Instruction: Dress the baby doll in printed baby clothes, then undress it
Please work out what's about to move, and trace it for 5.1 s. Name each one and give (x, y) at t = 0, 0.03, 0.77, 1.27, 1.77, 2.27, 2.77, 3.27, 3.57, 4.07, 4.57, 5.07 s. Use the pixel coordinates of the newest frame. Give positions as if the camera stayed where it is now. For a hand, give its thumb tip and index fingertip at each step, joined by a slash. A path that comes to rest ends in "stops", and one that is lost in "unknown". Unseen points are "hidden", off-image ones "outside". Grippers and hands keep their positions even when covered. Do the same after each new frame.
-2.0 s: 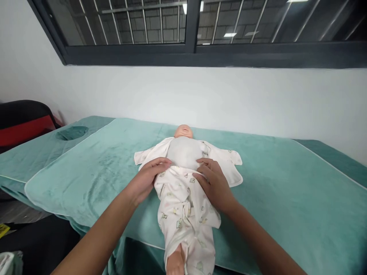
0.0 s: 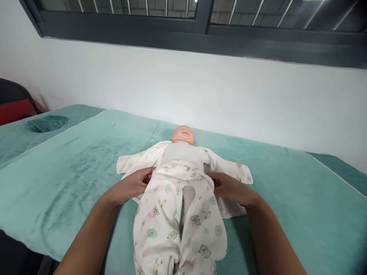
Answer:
printed baby pants: (179, 220) (180, 220) (180, 226) (178, 226) (179, 226) (183, 232) stops
left hand: (157, 189)/(159, 181) (157, 190)/(159, 182) (158, 190)/(159, 185) (159, 189)/(159, 184) (159, 188)/(157, 185) (184, 183)/(190, 172) (182, 185)/(189, 180) (179, 188)/(189, 182) (176, 187)/(187, 182) (179, 188)/(187, 182) (183, 182)/(187, 187) (178, 180)/(180, 184)

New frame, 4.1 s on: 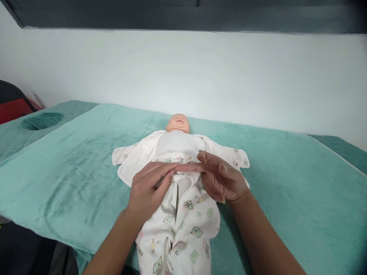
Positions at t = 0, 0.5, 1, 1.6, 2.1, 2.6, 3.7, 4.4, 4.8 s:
printed baby pants: (178, 214) (178, 214) (178, 214) (177, 215) (175, 202) (178, 190) (179, 194) (174, 208) (172, 217)
left hand: (170, 172)/(179, 167) (175, 166)/(179, 171) (170, 165)/(173, 169) (171, 163)/(167, 162) (170, 142)/(162, 146) (170, 136)/(167, 138) (149, 170)/(155, 169) (149, 171)/(148, 173) (152, 169)/(155, 175)
right hand: (221, 165)/(204, 162) (208, 167)/(203, 166) (208, 154)/(206, 158) (190, 167)/(196, 165) (188, 152)/(184, 153) (187, 139)/(190, 140) (201, 164)/(200, 166) (202, 164)/(199, 167) (194, 188)/(194, 183)

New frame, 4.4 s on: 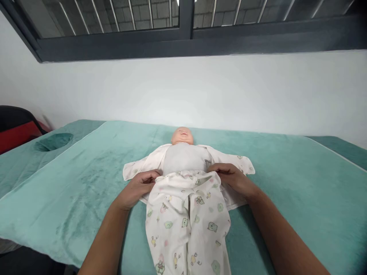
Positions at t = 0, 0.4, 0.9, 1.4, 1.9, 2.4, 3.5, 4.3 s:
printed baby pants: (188, 222) (188, 230) (188, 241) (189, 260) (189, 251) (189, 234) (188, 201) (188, 213)
left hand: (162, 185)/(160, 187) (165, 183)/(167, 188) (176, 209)/(176, 200) (193, 191)/(187, 189) (157, 195)/(152, 198) (156, 171)/(155, 169) (163, 149)/(169, 144) (167, 168)/(167, 172)
right hand: (211, 175)/(208, 178) (207, 199)/(206, 194) (210, 194)/(214, 193) (207, 191)/(212, 192) (212, 196)/(217, 200) (213, 172)/(211, 172) (201, 148)/(197, 144) (205, 169)/(207, 175)

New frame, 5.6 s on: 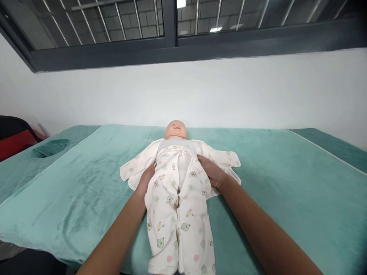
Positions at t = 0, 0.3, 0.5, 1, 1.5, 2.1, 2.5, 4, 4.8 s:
printed baby pants: (179, 205) (178, 207) (178, 206) (180, 207) (180, 200) (180, 197) (179, 195) (178, 203) (188, 197)
right hand: (190, 166)/(186, 158) (189, 164)/(186, 159) (190, 165)/(186, 160) (193, 167)/(193, 168) (198, 160)/(194, 155) (198, 150)/(197, 152) (186, 145)/(184, 146) unknown

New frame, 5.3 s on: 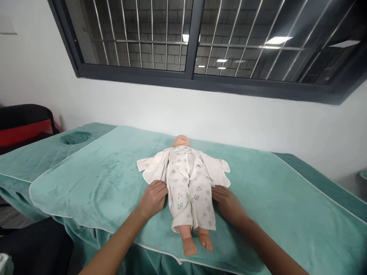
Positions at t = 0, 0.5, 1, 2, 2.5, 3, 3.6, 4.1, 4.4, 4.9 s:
printed baby shirt: (185, 165) (185, 166) (181, 165) (183, 162) (185, 172) stops
left hand: (163, 190)/(169, 196) (152, 174)/(147, 170) (148, 174)/(146, 171) (185, 169)/(191, 168) (182, 145)/(182, 148) (183, 144)/(181, 147) (187, 140)/(185, 144) (185, 142)/(185, 143) (185, 142)/(185, 145) (183, 146)/(185, 144)
right hand: (216, 198)/(203, 195) (221, 176)/(224, 176) (199, 160)/(202, 164) (199, 167)/(197, 171) (187, 145)/(190, 148) (190, 143)/(190, 147) (189, 142)/(188, 145) (187, 143)/(185, 145) (184, 145)/(182, 149) (186, 146)/(186, 144)

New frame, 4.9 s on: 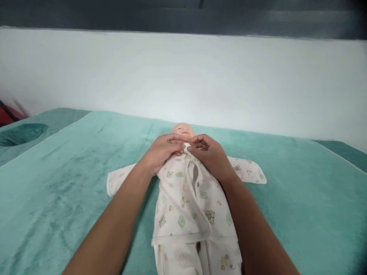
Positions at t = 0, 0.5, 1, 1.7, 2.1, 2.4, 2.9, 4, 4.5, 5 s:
left hand: (186, 148)/(189, 142) (186, 149)/(190, 142) (187, 146)/(190, 145) (185, 147)/(193, 143) (186, 145)/(189, 149) (186, 146)/(191, 150) (186, 147)/(192, 144) (191, 162)/(189, 164) (194, 154)/(193, 157) (194, 157)/(193, 158)
right hand: (191, 148)/(191, 144) (193, 150)/(191, 144) (194, 149)/(192, 144) (193, 149)/(193, 141) (192, 149)/(191, 139) (192, 148)/(191, 142) (193, 146)/(191, 143) (195, 158)/(197, 166) (199, 153)/(199, 159) (199, 155)/(199, 160)

